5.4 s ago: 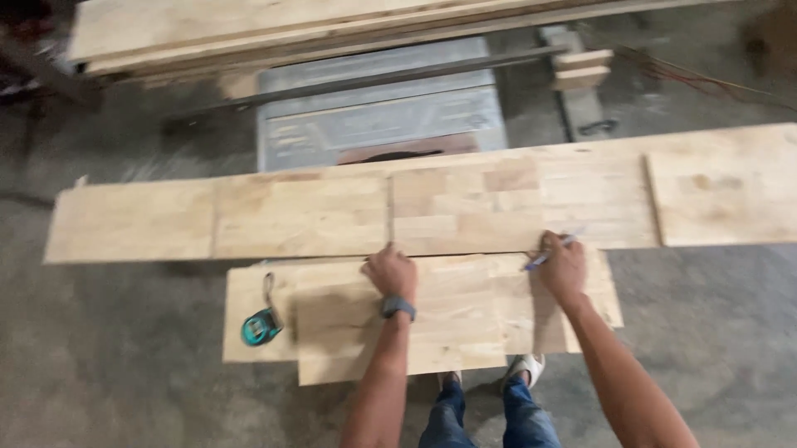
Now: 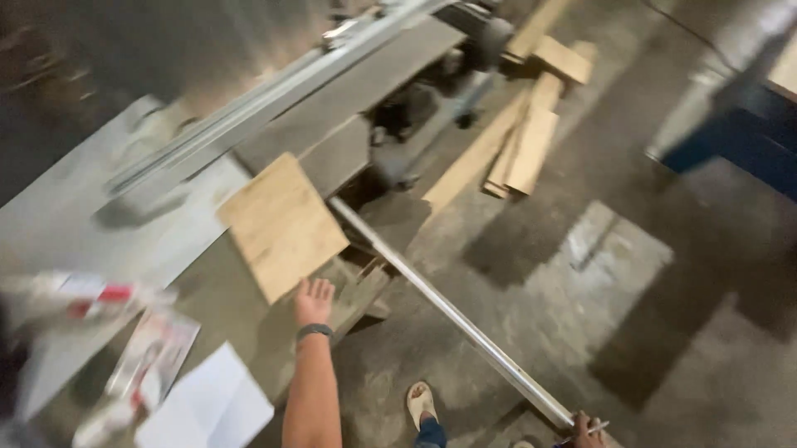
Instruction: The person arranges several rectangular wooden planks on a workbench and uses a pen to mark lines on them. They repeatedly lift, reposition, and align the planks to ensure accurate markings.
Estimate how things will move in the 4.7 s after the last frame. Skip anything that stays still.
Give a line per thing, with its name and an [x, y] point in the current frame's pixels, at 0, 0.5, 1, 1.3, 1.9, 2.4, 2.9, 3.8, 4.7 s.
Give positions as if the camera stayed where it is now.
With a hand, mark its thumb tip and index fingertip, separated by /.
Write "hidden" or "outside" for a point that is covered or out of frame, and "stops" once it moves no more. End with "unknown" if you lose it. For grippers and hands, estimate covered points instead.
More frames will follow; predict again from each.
wide rectangular light wooden board: [283, 227] [296, 244] [554, 377] outside outside outside outside outside outside
left hand: [305, 282]/[313, 281] [307, 285]/[301, 279] outside/[534, 443] outside outside outside outside outside outside

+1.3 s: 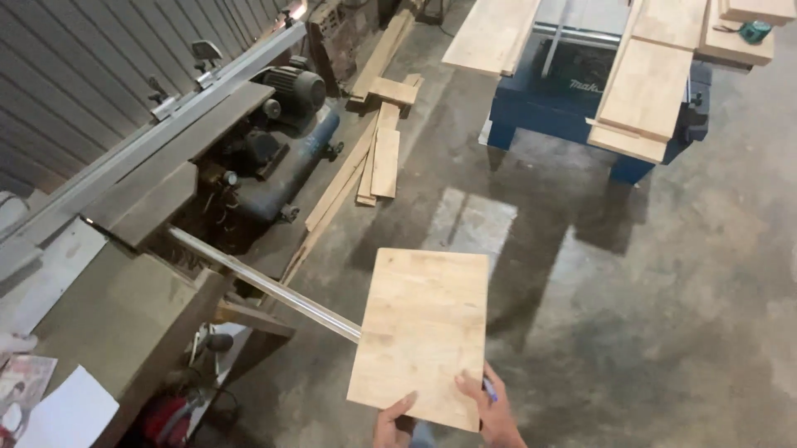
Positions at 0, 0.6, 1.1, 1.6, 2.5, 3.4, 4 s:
wide rectangular light wooden board: [421, 336] [587, 252] outside outside outside outside outside
left hand: [413, 390]/[423, 386] [520, 249]/[527, 261] [758, 122]/[747, 115] outside outside outside outside/[666, 4]
right hand: [457, 376]/[459, 358] [640, 295]/[634, 283] outside outside outside outside outside

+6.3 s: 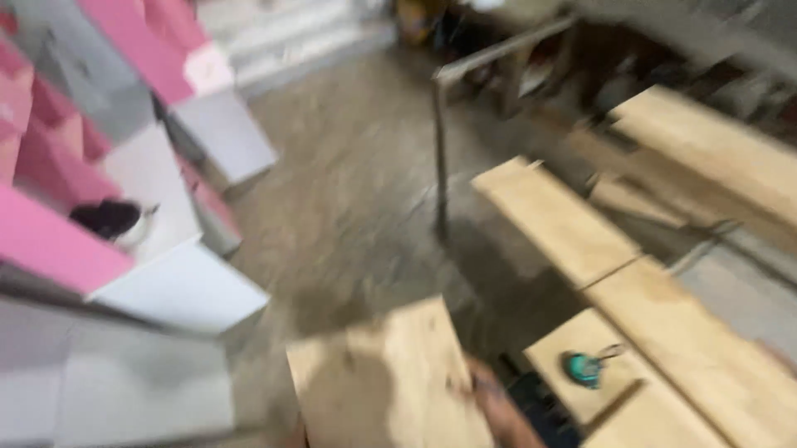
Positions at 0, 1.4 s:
wide rectangular light wooden board: [384, 383] [424, 87]
left hand: [311, 435]/[315, 417] [396, 74]/[403, 69]
right hand: [448, 386]/[443, 353] [439, 112]/[432, 119]

